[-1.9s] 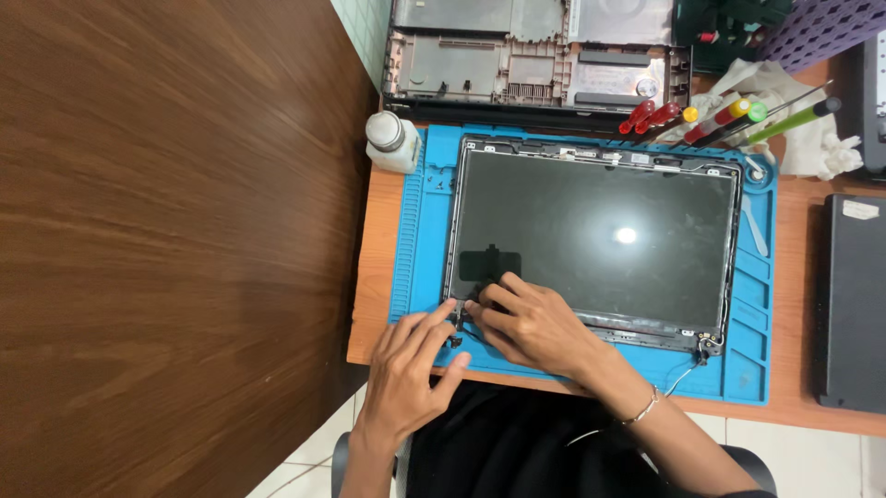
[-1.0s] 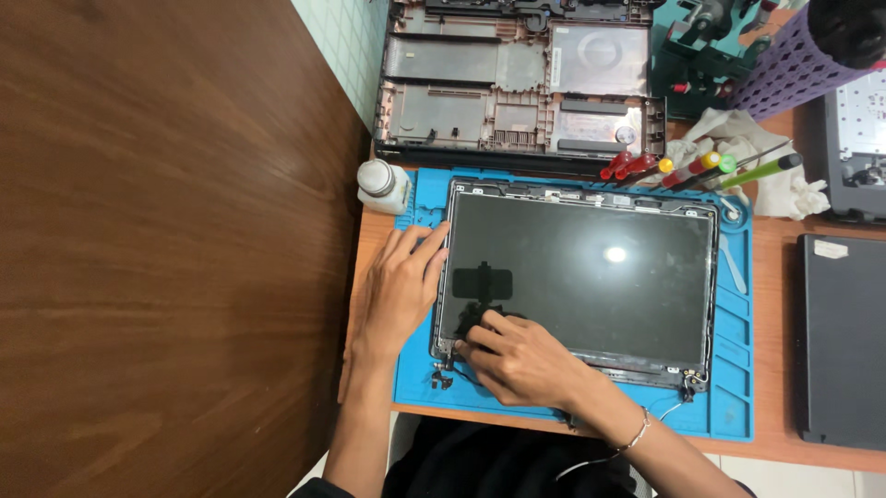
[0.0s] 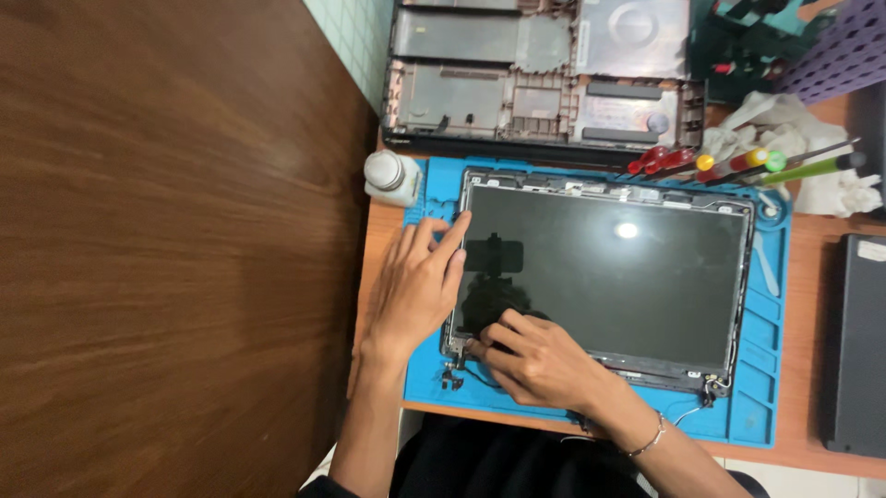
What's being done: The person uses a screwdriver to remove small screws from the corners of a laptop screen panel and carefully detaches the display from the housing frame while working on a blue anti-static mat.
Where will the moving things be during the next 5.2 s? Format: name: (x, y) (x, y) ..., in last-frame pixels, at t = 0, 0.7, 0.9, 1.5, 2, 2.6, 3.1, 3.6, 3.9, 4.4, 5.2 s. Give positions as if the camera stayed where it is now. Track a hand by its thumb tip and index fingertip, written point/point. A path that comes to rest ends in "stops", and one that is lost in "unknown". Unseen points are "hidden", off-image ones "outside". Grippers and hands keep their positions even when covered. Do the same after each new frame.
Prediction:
laptop screen panel in black housing: (598, 277) (598, 277) (592, 279) (608, 290) (640, 304) (662, 309) (716, 323) (716, 323) (716, 323) (716, 323) (674, 309)
lime-green screwdriver with black cap: (810, 170) (810, 170) (810, 170) (810, 170) (810, 170) (810, 170) (810, 170) (796, 190) (787, 202) (770, 226) (439, 225)
left hand: (462, 256)/(467, 214) (461, 251)/(464, 212) (464, 249)/(461, 212) (472, 256)/(462, 245) (488, 271)/(476, 259) (494, 269)/(481, 251) (682, 232)/(694, 207) (833, 213)/outside (844, 199)/(872, 175) (803, 224)/(831, 195) (427, 212)/(417, 201)
right hand: (492, 364)/(470, 345) (582, 309)/(584, 278) (715, 295)/(742, 268) (741, 299)/(758, 278) (765, 314)/(784, 289) (783, 306)/(800, 285) (747, 210)/(761, 189) (765, 210)/(781, 181) (758, 207)/(773, 193) (719, 256)/(730, 235) (568, 258)/(584, 201)

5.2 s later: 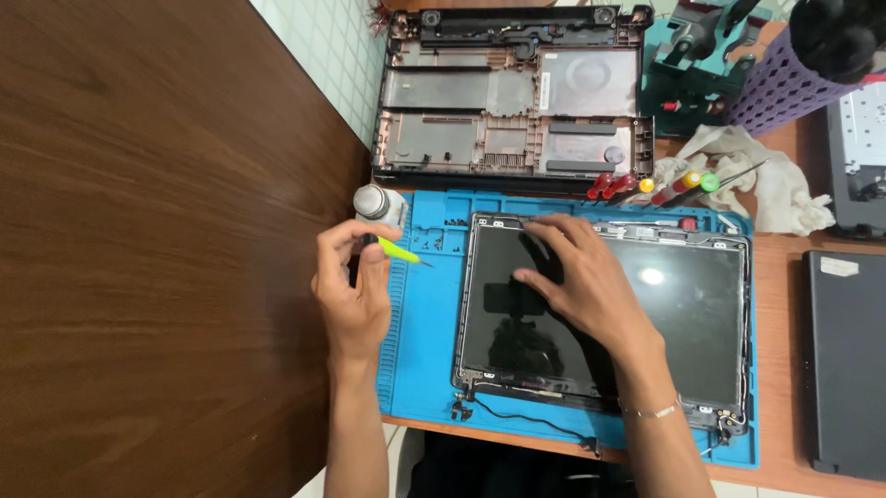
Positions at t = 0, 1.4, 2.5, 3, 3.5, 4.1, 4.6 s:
lime-green screwdriver with black cap: (397, 252) (403, 223) (399, 223) (400, 225) (434, 232) (436, 233) (441, 237)
left hand: (377, 240)/(371, 232) (392, 216)/(388, 205) (384, 215)/(379, 205) (385, 216)/(380, 204) (403, 218)/(403, 206) (404, 221)/(406, 209) (418, 225)/(408, 217)
right hand: (517, 277)/(529, 226) (510, 252)/(512, 210) (504, 258)/(502, 225) (501, 261)/(501, 227) (488, 272)/(487, 252) (490, 268)/(493, 258) (492, 267)/(495, 256)

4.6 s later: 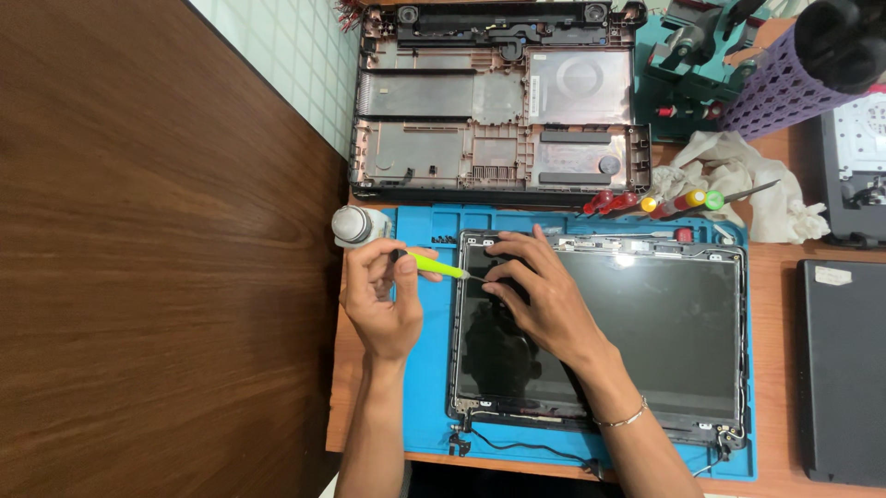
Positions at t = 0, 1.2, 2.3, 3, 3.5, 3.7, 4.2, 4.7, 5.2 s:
lime-green screwdriver with black cap: (436, 267) (443, 233) (464, 221) (414, 246) (384, 276) (378, 279) (369, 278) (403, 273) (394, 281)
left hand: (411, 255)/(400, 245) (438, 231)/(421, 218) (458, 229)/(463, 201) (409, 255)/(399, 235) (376, 288)/(367, 270) (367, 294)/(360, 274) (357, 293)/(347, 274) (394, 288)/(386, 265) (378, 292)/(367, 276)
right hand: (489, 291)/(492, 280) (480, 279)/(479, 240) (481, 277)/(473, 240) (482, 284)/(483, 239) (431, 305)/(417, 264) (427, 304)/(415, 266) (435, 304)/(427, 262) (452, 291)/(445, 262) (448, 286)/(444, 264)

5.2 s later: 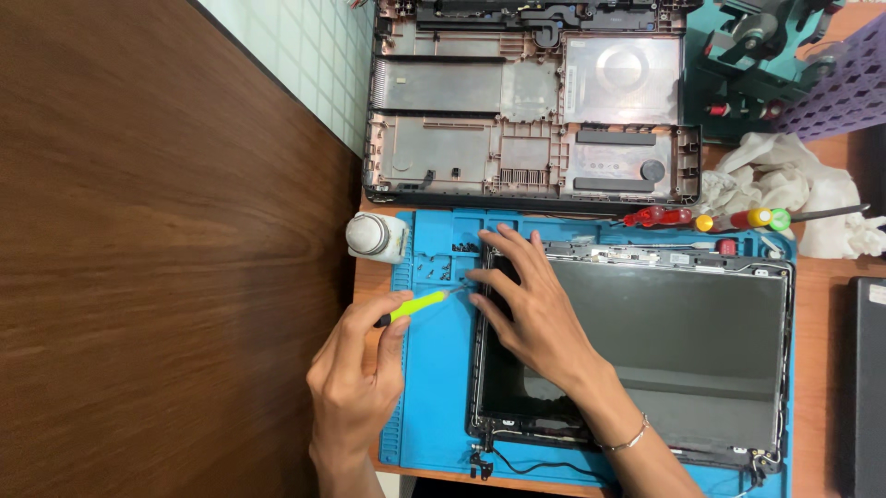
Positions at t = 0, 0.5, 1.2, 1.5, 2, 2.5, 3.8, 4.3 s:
lime-green screwdriver with black cap: (421, 303) (421, 317) (441, 312) (454, 306) (472, 272) (484, 251) (492, 245) hidden
left hand: (403, 315)/(392, 298) (398, 327)/(382, 312) (418, 323)/(401, 307) (431, 315)/(414, 299) (464, 280)/(457, 263) (477, 256)/(471, 239) (502, 252)/(487, 236) (496, 246)/(474, 254)
right hand: (473, 300)/(470, 276) (480, 301)/(479, 291) (497, 297)/(496, 285) (503, 296)/(502, 284) (507, 290)/(513, 253) (512, 289)/(505, 253) (534, 293)/(503, 249) (536, 295)/(503, 251)

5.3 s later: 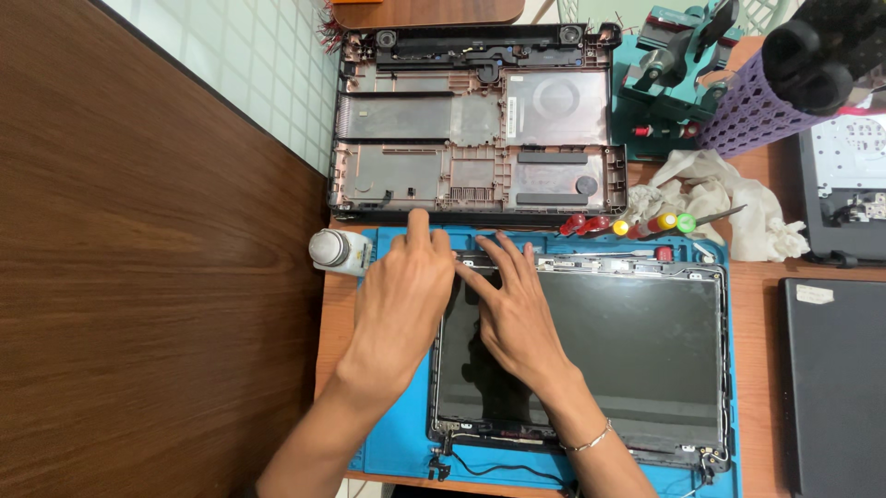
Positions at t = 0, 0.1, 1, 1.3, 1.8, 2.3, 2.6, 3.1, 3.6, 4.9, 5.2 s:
lime-green screwdriver with black cap: hidden hidden hidden hidden hidden hidden hidden hidden hidden (407, 257) (393, 291)
left hand: (433, 256)/(428, 251) (441, 263)/(440, 253) (432, 260)/(427, 255) (442, 257)/(425, 262) (431, 259)/(427, 254) (432, 260)/(431, 252) (442, 273)/(448, 250) (437, 263)/(437, 250) (438, 268)/(442, 252) (408, 262)/(388, 274) (382, 304)/(395, 321)
right hand: (492, 305)/(459, 262) (491, 305)/(460, 262) (495, 308)/(460, 262) (494, 308)/(460, 264) (495, 313)/(461, 267) (494, 311)/(460, 267) (492, 311)/(464, 275) (496, 314)/(460, 267) (495, 314)/(461, 271) (486, 291)/(470, 257) (478, 288)/(477, 253)

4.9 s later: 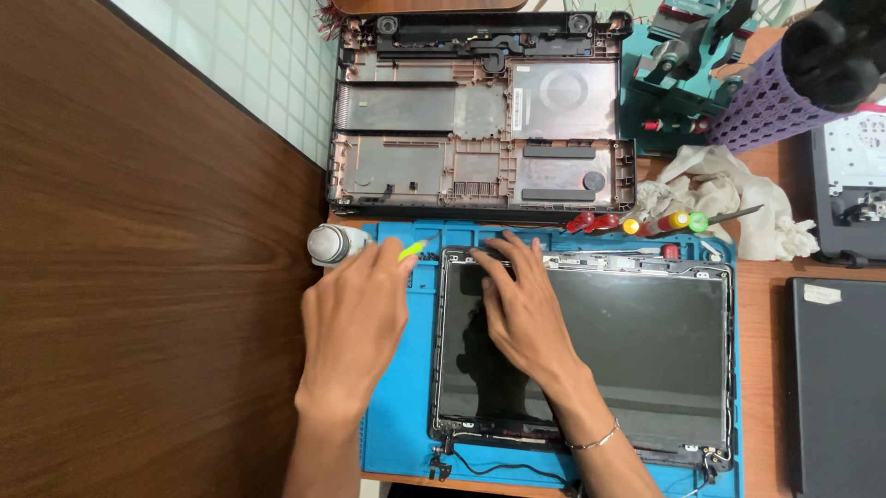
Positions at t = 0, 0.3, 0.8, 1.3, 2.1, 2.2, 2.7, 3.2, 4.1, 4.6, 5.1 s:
laptop screen panel in black housing: (583, 353) (583, 353) (590, 350) (603, 358) (609, 359) (609, 360) (603, 367) stops
lime-green screwdriver with black cap: (411, 250) (396, 285) (421, 310) (432, 322) (372, 302) (367, 296) (372, 275) (387, 305) (420, 363) (434, 378) (445, 391)
left hand: (412, 256)/(391, 268) (385, 299)/(398, 316) (408, 326)/(429, 343) (416, 334)/(437, 357) (375, 302)/(367, 296) (375, 294)/(363, 288) (381, 270)/(371, 266) (386, 299)/(378, 301) (420, 359)/(411, 358) (433, 374)/(423, 373) (447, 386)/(436, 380)
right hand: (490, 286)/(474, 252) (483, 283)/(482, 247) (490, 281)/(490, 243) (502, 286)/(499, 251) (464, 287)/(457, 248) (462, 286)/(453, 251) (463, 281)/(456, 248) (458, 299)/(458, 266) (482, 351)/(488, 339) (498, 362)/(502, 350) (504, 371)/(509, 359)

